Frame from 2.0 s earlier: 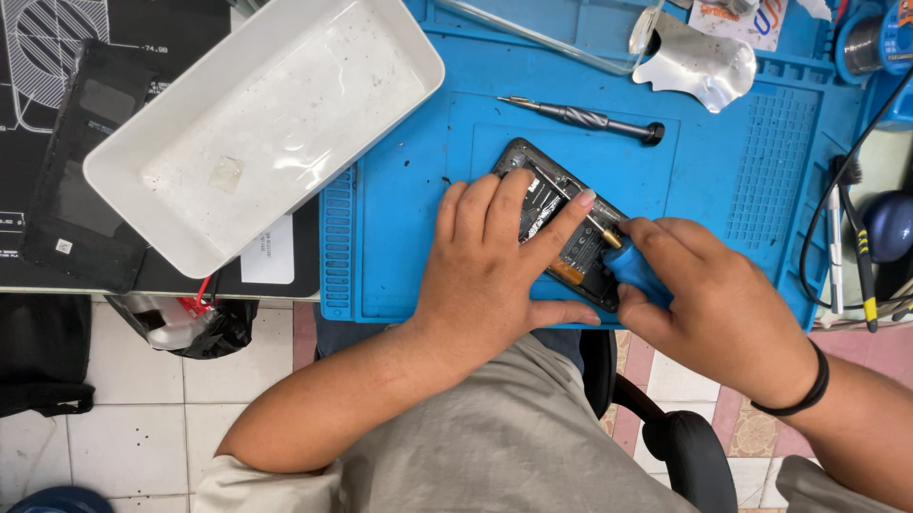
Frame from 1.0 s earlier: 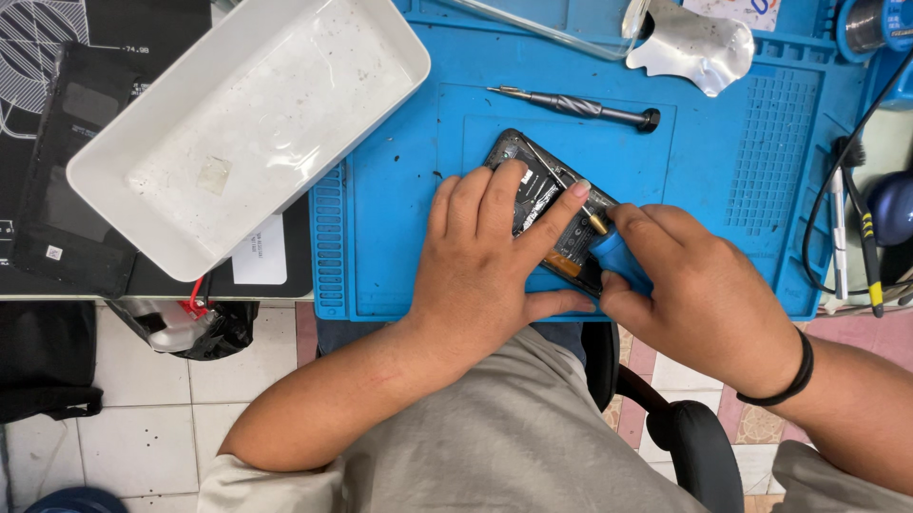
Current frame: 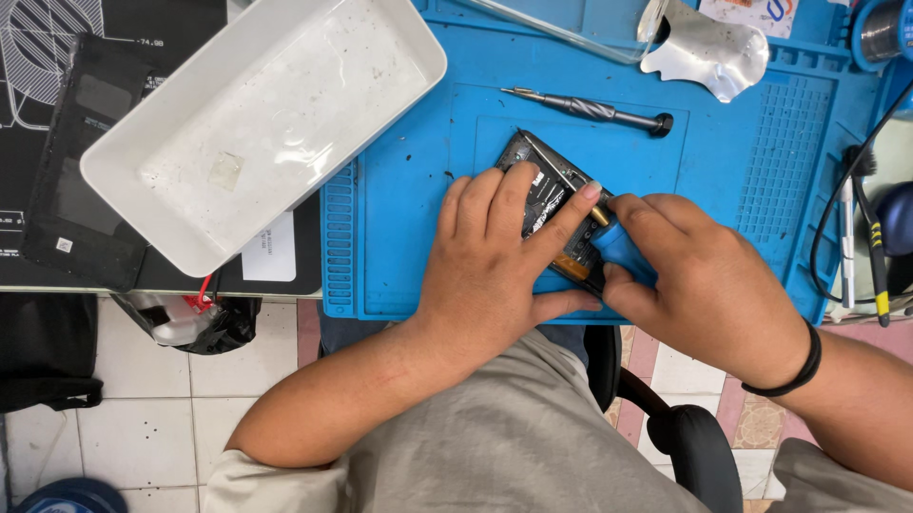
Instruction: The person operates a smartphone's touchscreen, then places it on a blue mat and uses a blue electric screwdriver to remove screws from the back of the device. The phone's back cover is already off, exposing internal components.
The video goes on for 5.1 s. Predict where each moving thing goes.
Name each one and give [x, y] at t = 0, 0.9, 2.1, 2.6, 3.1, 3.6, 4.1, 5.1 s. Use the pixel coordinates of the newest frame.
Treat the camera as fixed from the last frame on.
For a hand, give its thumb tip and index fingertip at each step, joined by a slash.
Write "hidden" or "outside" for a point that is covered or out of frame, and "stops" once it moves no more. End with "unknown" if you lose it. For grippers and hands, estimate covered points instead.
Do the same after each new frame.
blue electric screwdriver: [622, 251] [684, 328] [731, 302] [740, 291] [791, 290] [834, 290] [806, 290] hidden
left hand: [596, 309]/[599, 193] [549, 330]/[548, 304] [406, 159]/[396, 154] [422, 150]/[422, 120] [176, 329]/[197, 329] [164, 303]/[159, 307] [388, 282]/[392, 254] [212, 343]/[215, 335]
right hand: [609, 275]/[611, 202] [645, 360]/[639, 315] [716, 264]/[717, 264] [722, 236]/[713, 239] [757, 185]/[741, 191] [838, 214]/[814, 218] [868, 248]/[827, 247] [790, 177]/[768, 180]

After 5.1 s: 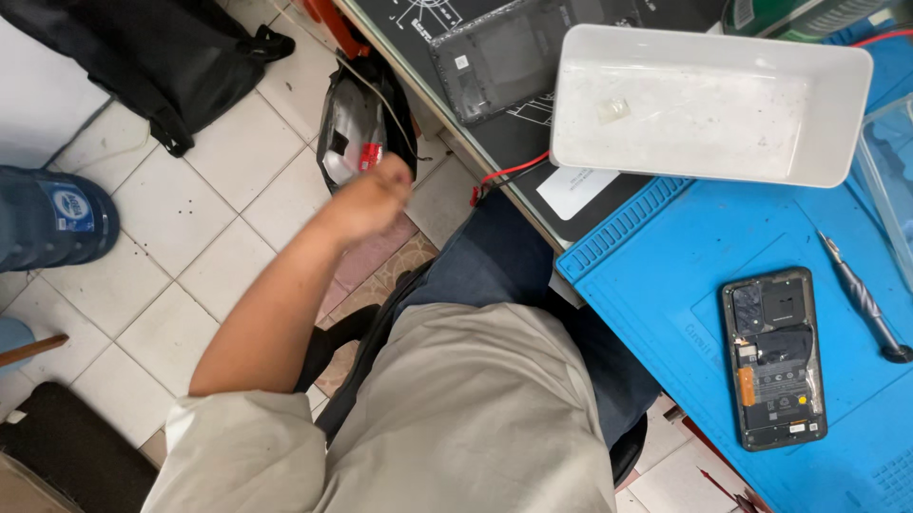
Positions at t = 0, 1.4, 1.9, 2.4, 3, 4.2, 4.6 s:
left hand: [413, 188]/[417, 185] [771, 432]/[855, 392] [765, 488]/[912, 450] [769, 479]/[896, 440] [759, 477]/[881, 435] stops
right hand: outside/[893, 463] outside/[820, 501] outside outside outside outside/[795, 504] outside/[785, 506]

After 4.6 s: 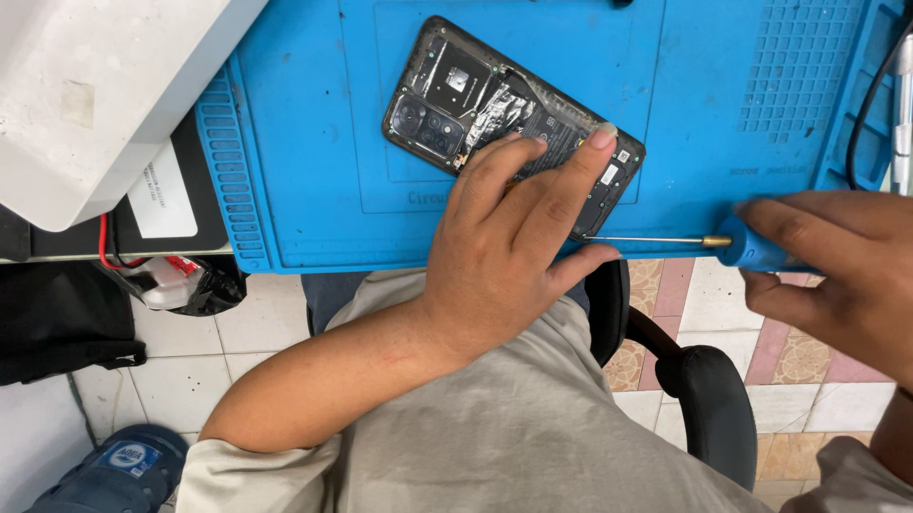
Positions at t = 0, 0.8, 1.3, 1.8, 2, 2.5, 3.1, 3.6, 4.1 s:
blue electric screwdriver: [756, 247] [714, 303] [697, 301] [685, 303] [686, 299] [681, 299] stops
left hand: [618, 257]/[607, 136] [621, 252]/[606, 133] [623, 254]/[615, 121] [607, 259]/[624, 95] [614, 254]/[626, 89] [612, 253]/[627, 109] [615, 250]/[626, 111] unknown
right hand: [745, 270]/[740, 206] [699, 317]/[714, 261] [675, 321]/[693, 259] [666, 320]/[687, 259] [667, 317]/[690, 258] [661, 314]/[687, 257] [663, 307]/[689, 253] [663, 306]/[686, 253] [657, 303]/[689, 252]

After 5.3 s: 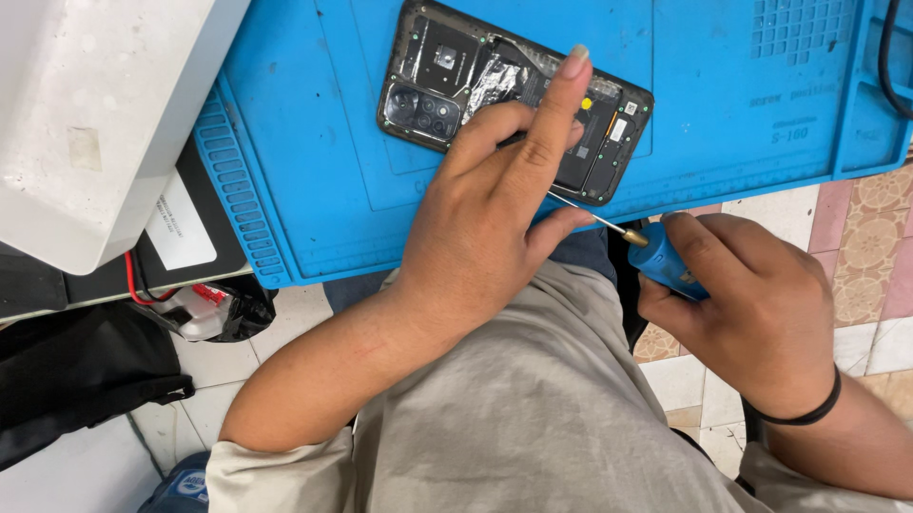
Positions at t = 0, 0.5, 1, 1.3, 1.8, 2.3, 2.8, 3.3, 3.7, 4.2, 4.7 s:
blue electric screwdriver: [668, 259] [668, 256] [668, 251] [676, 248] [674, 248] [666, 244] [661, 243] [660, 241] [654, 242] stops
left hand: [596, 222]/[577, 52] [599, 219]/[573, 54] [602, 216]/[573, 58] [600, 215]/[570, 56] [602, 218]/[572, 58] [578, 213]/[568, 40] [579, 215]/[569, 44] [558, 210]/[532, 81] [554, 213]/[476, 67] [569, 231]/[496, 44] [558, 207]/[492, 45]
right hand: [647, 272]/[672, 219] [652, 270]/[677, 219] [649, 264]/[675, 210] [653, 263]/[682, 209] [654, 264]/[681, 213] [646, 261]/[668, 203] [644, 258]/[665, 201] [646, 256]/[663, 198] [640, 255]/[656, 198] [633, 256]/[655, 203] [631, 253]/[649, 197]

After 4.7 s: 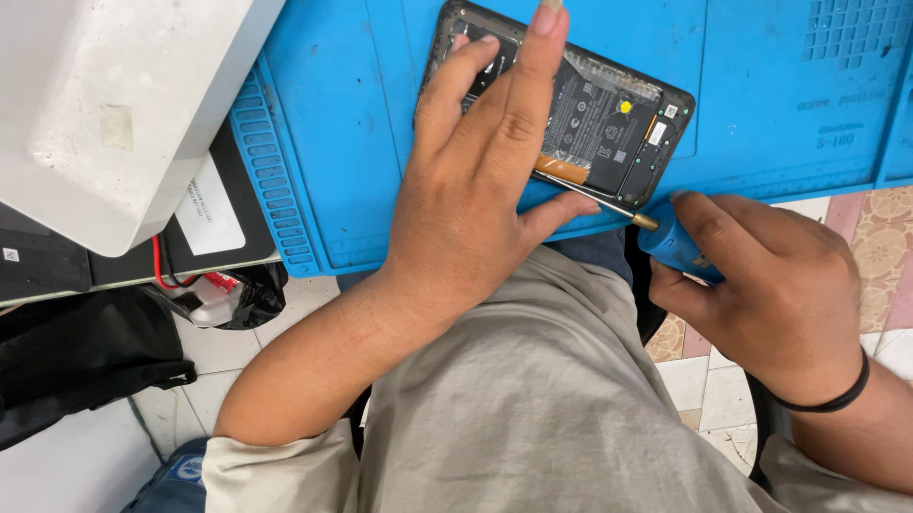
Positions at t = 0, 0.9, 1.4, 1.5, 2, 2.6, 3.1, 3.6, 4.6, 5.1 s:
blue electric screwdriver: [678, 244] [672, 244] [667, 243] [665, 243] [705, 259] [659, 252] [652, 266] [648, 261] [643, 261] [630, 255]
left hand: [587, 207]/[539, 36] [591, 211]/[545, 30] [601, 208]/[544, 25] [592, 205]/[538, 19] [547, 255]/[541, 115] [547, 224]/[453, 26] [563, 220]/[466, 42] [564, 219]/[470, 47] [560, 222]/[457, 44] [557, 219]/[448, 39]
right hand: [658, 257]/[682, 199] [656, 258]/[676, 200] [652, 253]/[669, 197] [650, 255]/[671, 198] [680, 272]/[700, 207] [643, 275]/[659, 200] [636, 279]/[658, 209] [636, 279]/[659, 213] [633, 276]/[650, 212] [626, 270]/[641, 206]

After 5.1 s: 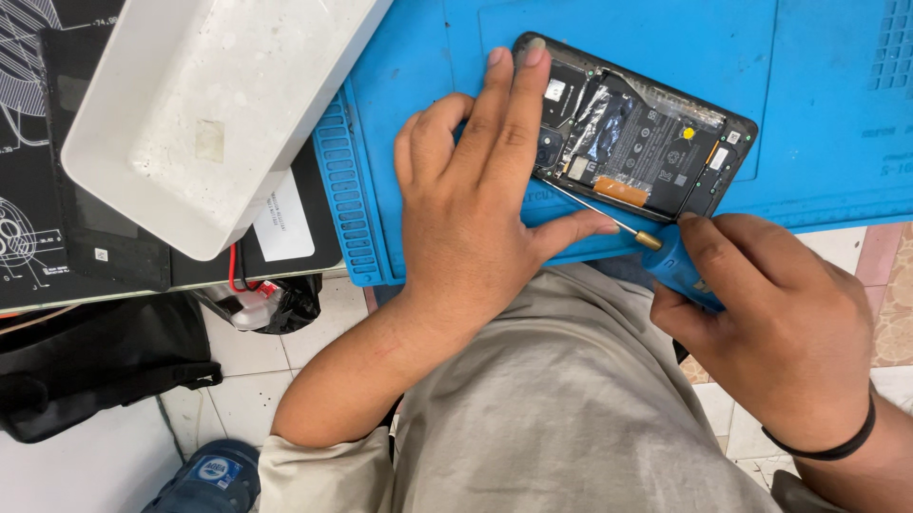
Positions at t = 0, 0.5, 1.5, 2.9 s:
blue electric screwdriver: [679, 268] [676, 265] [668, 269] [741, 275]
left hand: [612, 229]/[533, 60] [615, 228]/[531, 58] [597, 233]/[515, 32] [575, 280]/[550, 262]
right hand: [673, 283]/[693, 221] [667, 278]/[687, 215] [658, 280]/[680, 220] [691, 301]/[685, 220]

